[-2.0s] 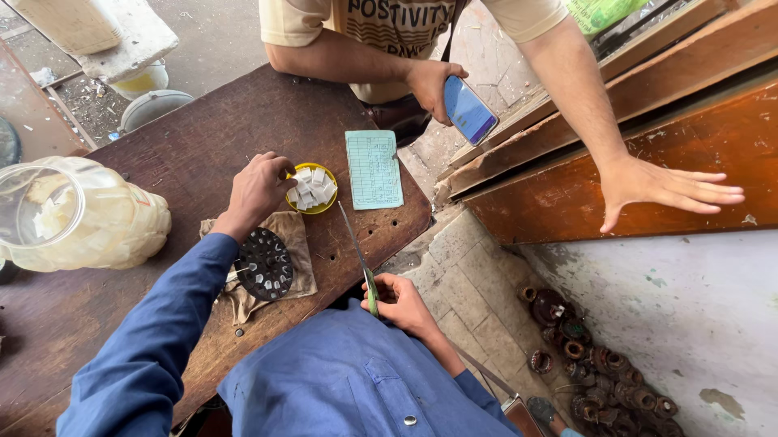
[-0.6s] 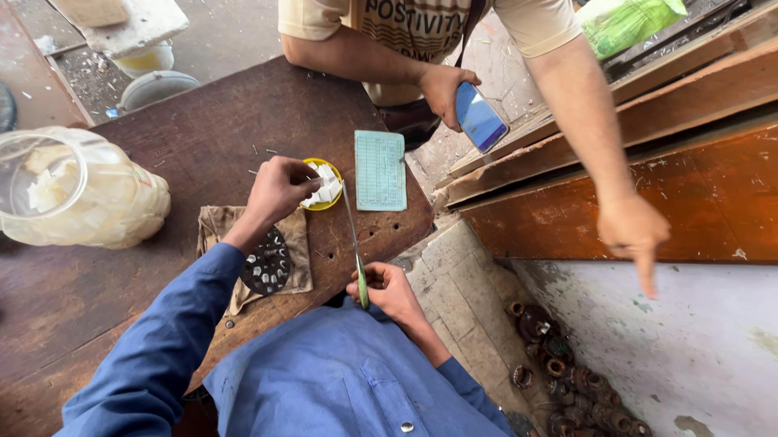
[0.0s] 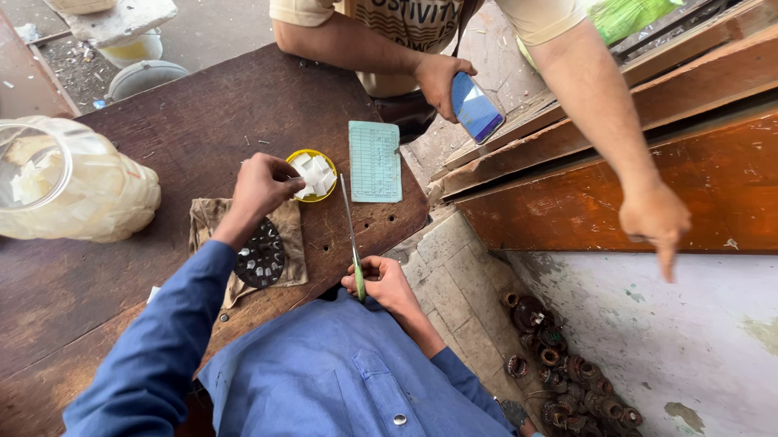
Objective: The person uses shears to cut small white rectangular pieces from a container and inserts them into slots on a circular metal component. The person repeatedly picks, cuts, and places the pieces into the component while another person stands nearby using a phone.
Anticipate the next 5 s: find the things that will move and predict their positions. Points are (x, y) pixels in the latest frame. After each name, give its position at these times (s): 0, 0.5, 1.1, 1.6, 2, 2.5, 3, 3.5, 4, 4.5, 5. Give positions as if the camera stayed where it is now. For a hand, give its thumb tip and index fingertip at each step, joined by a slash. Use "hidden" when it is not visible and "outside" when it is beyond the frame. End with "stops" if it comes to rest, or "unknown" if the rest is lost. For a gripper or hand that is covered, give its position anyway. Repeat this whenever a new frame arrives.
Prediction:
green-handled scissors: (355, 251) (354, 264) (358, 272) (360, 275) (359, 278) (363, 277) (368, 278) (394, 269) (399, 257) (417, 249) (413, 245)
small white rectangular piece: (297, 183) (335, 225) (333, 231) (332, 235) (336, 236) (340, 236) (337, 238) (338, 215) stops
left hand: (302, 185)/(296, 175) (330, 222)/(332, 216) (334, 229)/(335, 224) (333, 233)/(334, 228) (336, 234)/(336, 229) (338, 235)/(339, 228) (339, 236)/(335, 229) (312, 184)/(303, 166) (323, 205)/(315, 188) (315, 187)/(315, 179) (349, 206)/(343, 199)
right hand: (346, 283)/(350, 275) (361, 291)/(350, 286) (353, 301)/(359, 299) (351, 303)/(361, 301) (349, 306)/(363, 304) (350, 309)/(365, 305) (353, 306)/(368, 303) (380, 293)/(392, 292) (389, 280)/(400, 278) (405, 273)/(416, 273) (401, 271)/(412, 271)

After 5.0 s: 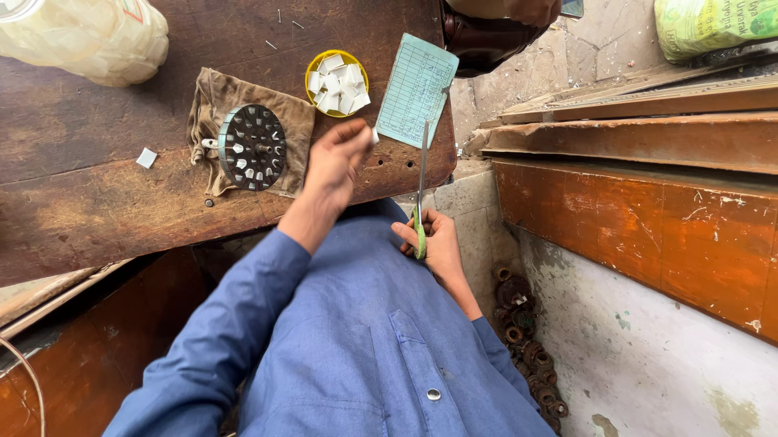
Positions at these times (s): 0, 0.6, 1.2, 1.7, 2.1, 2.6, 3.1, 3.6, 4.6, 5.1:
green-handled scissors: (419, 204) (396, 204) (402, 165) (394, 186) (379, 204) (378, 205) (378, 209) (380, 209) (392, 205) (388, 202)
small white rectangular piece: (373, 136) (378, 165) (370, 192) (358, 170) (358, 154) (357, 154) (359, 155) (362, 156) (323, 159) (323, 159)
left hand: (365, 133)/(363, 122) (368, 166)/(369, 145) (369, 194)/(370, 182) (353, 169)/(358, 167) (354, 159)/(356, 147) (351, 157)/(352, 147) (353, 157)/(354, 148) (356, 157)/(357, 148) (332, 88)/(321, 69) (331, 94)/(323, 79)
right hand: (395, 226)/(407, 230) (376, 227)/(385, 226) (376, 195)/(389, 188) (373, 210)/(382, 206) (368, 232)/(374, 230) (368, 234)/(377, 235) (365, 236)/(377, 237) (364, 242)/(380, 238) (371, 229)/(387, 230) (367, 227)/(383, 229)

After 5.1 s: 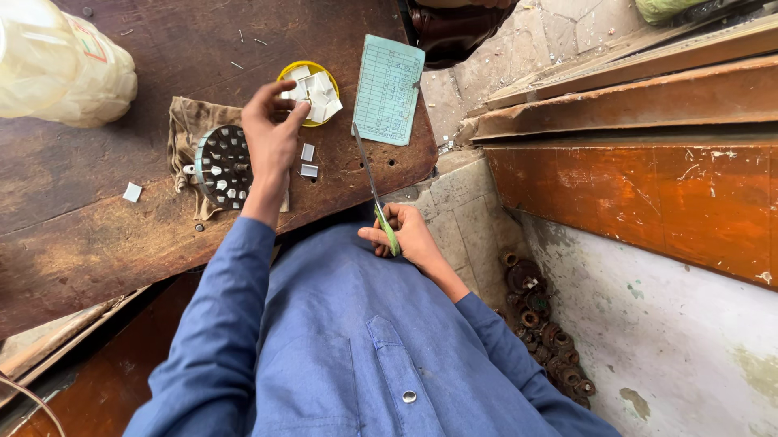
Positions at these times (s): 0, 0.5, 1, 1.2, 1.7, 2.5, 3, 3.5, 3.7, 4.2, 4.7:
green-handled scissors: (377, 204) (365, 207) (365, 207) (365, 206) (365, 207) (365, 208) (365, 207) (368, 208) (369, 206) (399, 219) (390, 208)
small white rectangular piece: (298, 93) (335, 149) (339, 151) (339, 150) (339, 152) (339, 152) (341, 154) (341, 155) (334, 157) (314, 169) (314, 169)
left hand: (306, 107)/(296, 92) (327, 151)/(326, 142) (329, 153)/(331, 142) (330, 152)/(330, 142) (330, 154)/(330, 143) (330, 155)/(330, 144) (330, 156)/(332, 145) (331, 154)/(333, 145) (329, 158)/(330, 150) (308, 108)/(288, 106) (314, 114)/(305, 112)
right hand: (360, 232)/(376, 231) (355, 236)/(367, 233) (354, 238)/(367, 234) (354, 238)/(367, 234) (354, 238)/(368, 234) (353, 237)/(368, 235) (353, 241)/(368, 236) (354, 243)/(372, 236) (354, 240)/(373, 234) (382, 245)/(397, 243) (372, 232)/(385, 230)

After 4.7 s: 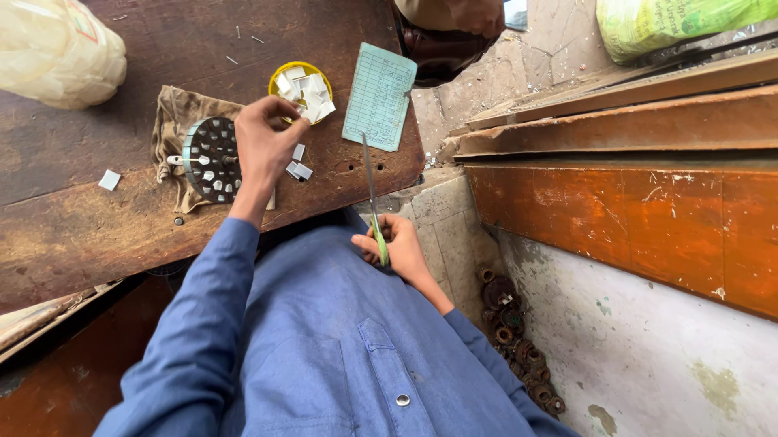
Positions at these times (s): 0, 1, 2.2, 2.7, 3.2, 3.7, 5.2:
green-handled scissors: (374, 216) (340, 210) (342, 210) (344, 208) (344, 206) (343, 207) (392, 214)
small white rectangular piece: (306, 114) (315, 149) (320, 152) (321, 154) (325, 158) (327, 157) (314, 136)
left hand: (306, 118)/(297, 116) (311, 148)/(312, 139) (315, 152)/(317, 143) (315, 152)/(317, 145) (319, 156)/(322, 150) (319, 156)/(321, 150) (267, 142)/(276, 123)
right hand: (355, 238)/(368, 237) (333, 236)/(344, 233) (330, 242)/(348, 236) (337, 235)/(346, 233) (334, 232)/(346, 230) (334, 233)/(346, 232) (372, 234)/(386, 237)

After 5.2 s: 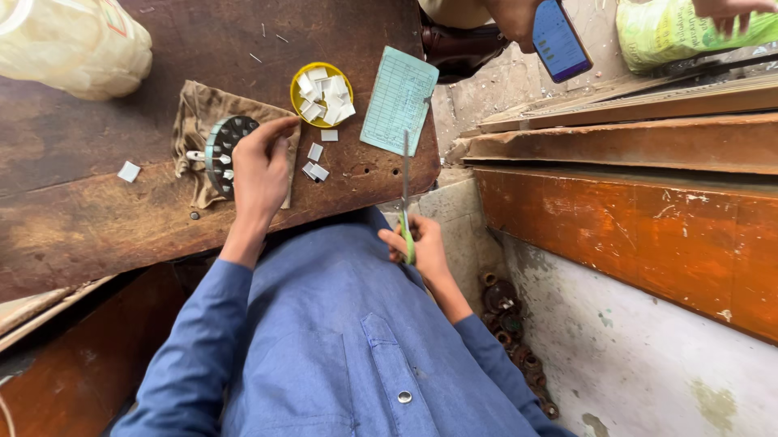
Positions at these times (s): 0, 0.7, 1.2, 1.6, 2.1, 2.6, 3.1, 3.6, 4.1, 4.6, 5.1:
green-handled scissors: (405, 215) (384, 198) (377, 175) (379, 170) (371, 167) stops
small white rectangular piece: hidden hidden hidden hidden (159, 191) (202, 190) (198, 192) (244, 166) (243, 146) hidden hidden
left hand: (282, 138)/(291, 119) (337, 114)/(321, 102) (336, 115)/(322, 106) (316, 138)/(306, 132) (154, 196)/(161, 194) (190, 192)/(199, 183) (197, 190)/(213, 178) (243, 195)/(209, 100) (256, 206)/(231, 98) (257, 202)/(223, 98) (257, 208)/(218, 103)
right hand: (382, 233)/(395, 237) (367, 229)/(394, 229) (360, 207)/(389, 203) (358, 201)/(384, 201) (343, 198)/(376, 198) (259, 225)/(271, 174) (209, 209)/(192, 195) (255, 172)/(251, 169) (249, 150)/(251, 141) (228, 165)/(229, 156) (235, 166)/(226, 158)

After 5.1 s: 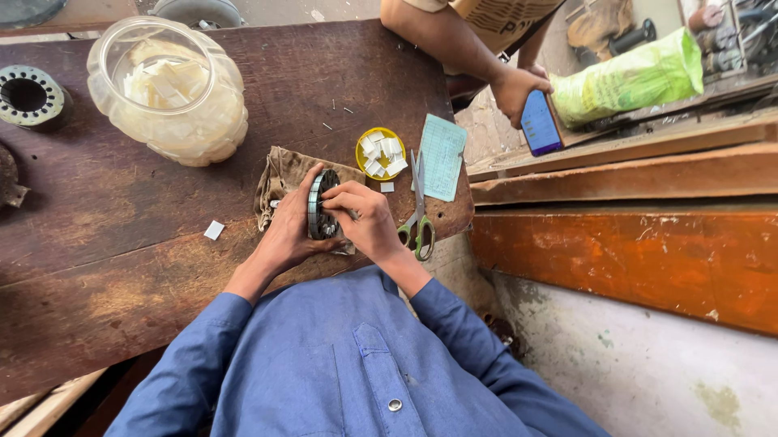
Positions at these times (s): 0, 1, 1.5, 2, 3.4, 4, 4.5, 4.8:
left hand: (339, 244)/(318, 161) (339, 252)/(310, 164) (301, 205)/(307, 199) (302, 201)/(309, 200) (302, 202)/(309, 204) (306, 207)/(313, 202) (308, 208)/(313, 201) (313, 207)/(318, 199)

